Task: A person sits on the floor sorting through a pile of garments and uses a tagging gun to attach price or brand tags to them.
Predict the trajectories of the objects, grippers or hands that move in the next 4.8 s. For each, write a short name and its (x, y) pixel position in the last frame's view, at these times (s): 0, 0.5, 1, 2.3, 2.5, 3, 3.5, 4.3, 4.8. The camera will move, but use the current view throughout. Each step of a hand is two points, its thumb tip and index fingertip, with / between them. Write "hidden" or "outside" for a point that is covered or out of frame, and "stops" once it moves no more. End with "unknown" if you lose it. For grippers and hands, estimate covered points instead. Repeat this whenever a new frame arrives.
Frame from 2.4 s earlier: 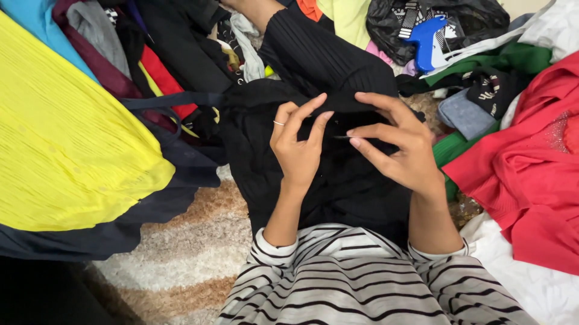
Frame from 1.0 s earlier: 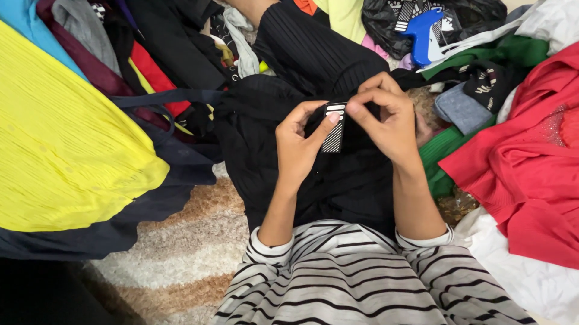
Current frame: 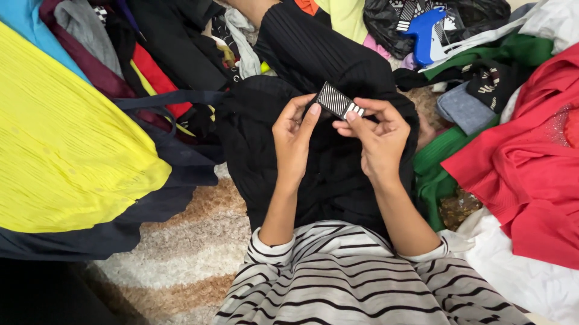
black buttoned garment: (330, 167) (340, 166) (345, 161) (324, 172) (324, 171) (326, 174) (323, 178) (319, 178) (314, 178)
black and white striped tag: (338, 102) (323, 116) (321, 119) (328, 124) (331, 119) (333, 129) (335, 139) (329, 144) (337, 156)
blue tagging gun: (424, 32) (424, 32) (424, 25) (354, 149) (353, 151) (368, 152) (381, 146) (383, 144) (378, 144)
left hand: (317, 105)/(317, 92) (312, 106)/(306, 95) (309, 104)/(307, 99) (326, 112)/(322, 99) (329, 112)/(323, 102) (340, 128)/(339, 122) (330, 122)/(329, 119) (328, 125)/(331, 125) (328, 123)/(335, 129)
right hand: (351, 113)/(358, 98) (365, 92)/(368, 90) (407, 51)/(435, 27) (335, 144)/(340, 129) (335, 140)/(341, 126) (346, 138)/(366, 103) (348, 156)/(353, 122) (356, 157)/(354, 128) (357, 167)/(348, 134)

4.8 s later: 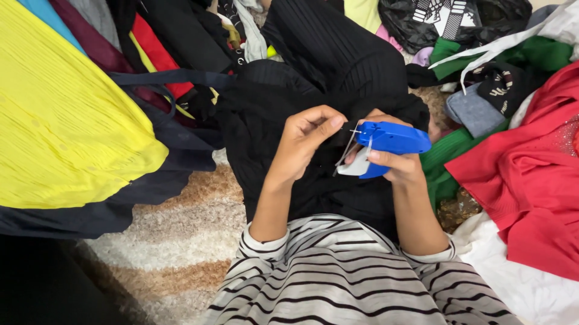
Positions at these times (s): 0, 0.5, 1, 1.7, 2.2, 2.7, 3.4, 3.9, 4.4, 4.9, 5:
black buttoned garment: (321, 172) (325, 176) (326, 172) (324, 163) (327, 162) (339, 155) (340, 155) (343, 132) (326, 130) (318, 135) (318, 134)
black and white striped tag: (346, 150) (337, 135) (335, 137) (333, 108) (341, 106) (328, 97) (336, 102) (377, 36) (345, 50) stops
blue tagging gun: (391, 141) (379, 139) (376, 142) (384, 134) (393, 124) (424, 111) (435, 40) (433, 52) stops
left hand: (341, 115)/(347, 122) (347, 109)/(347, 102) (342, 118)/(342, 111) (291, 89)/(295, 92) (309, 89)/(308, 89) (293, 86)/(280, 82) (306, 91)/(296, 84) (299, 65)/(294, 35) (248, 118)/(223, 103) (277, 165)/(276, 165) (282, 176)/(283, 176)
right hand: (365, 162)/(359, 128) (350, 140)/(354, 128) (344, 134)/(352, 159) (350, 128)/(364, 134) (355, 121)/(368, 126) (390, 111)/(401, 113) (420, 52)/(442, 38) (382, 50)/(393, 41) (401, 78)/(421, 55) (343, 176)/(343, 170) (349, 184)/(351, 183)

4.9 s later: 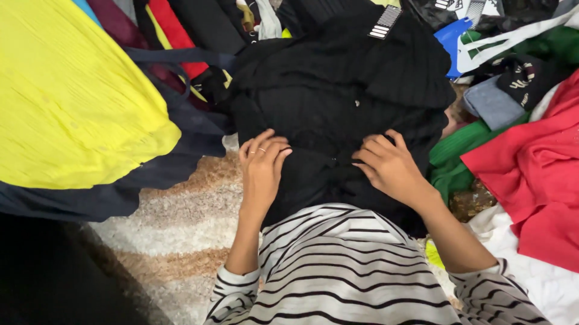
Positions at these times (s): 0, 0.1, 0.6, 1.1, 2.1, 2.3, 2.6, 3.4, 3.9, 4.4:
black buttoned garment: (335, 122) (336, 121) (344, 125) (345, 134) (343, 121) (345, 114) (345, 119) (337, 129) (335, 123) (336, 115)
left hand: (292, 151)/(290, 151) (298, 162)/(299, 162) (280, 141)/(279, 146) (261, 82)/(258, 75) (258, 75)/(262, 79) (260, 73)/(264, 77) (263, 73)/(267, 77) (262, 88)/(256, 81) (242, 35)/(234, 13) (288, 112)/(265, 81)
right hand: (357, 165)/(357, 158) (364, 173)/(366, 171) (356, 166)/(360, 162) (307, 116)/(307, 113) (275, 97)/(276, 96) (320, 160)/(320, 162) (365, 178)/(366, 177) (354, 55)/(342, 44) (388, 60)/(395, 30) (405, 40)/outside

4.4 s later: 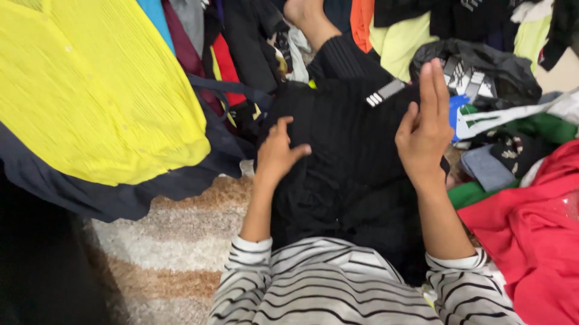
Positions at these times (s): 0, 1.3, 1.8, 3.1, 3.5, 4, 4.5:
left hand: (307, 149)/(292, 120) (373, 201)/(366, 189) (365, 205)/(359, 200) (297, 206)/(288, 190) (302, 188)/(298, 189) (342, 186)/(342, 170) (344, 188)/(348, 172)
right hand: (415, 103)/(424, 65) (390, 194)/(412, 164) (387, 211)/(402, 168) (365, 201)/(368, 190) (363, 192)/(365, 192) (353, 185)/(355, 183) (351, 182)/(354, 178)

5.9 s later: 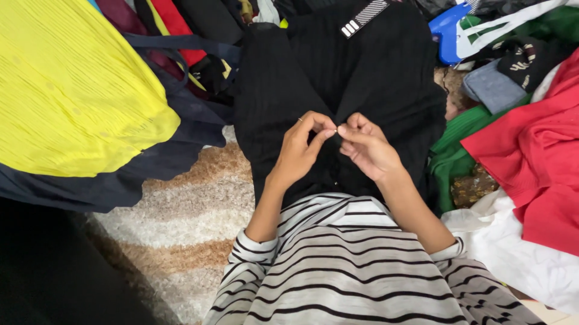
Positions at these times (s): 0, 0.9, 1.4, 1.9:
black buttoned garment: (339, 104) (334, 108) (310, 63) (305, 59)
black and white striped tag: (365, 17) (383, 17) outside outside
left hand: (334, 129)/(333, 125) (221, 20)/(215, 14) (263, 43)/(242, 43) (284, 81)/(272, 91)
right hand: (340, 131)/(354, 127) (444, 3)/outside (383, 25)/(389, 2) (328, 75)/(341, 75)

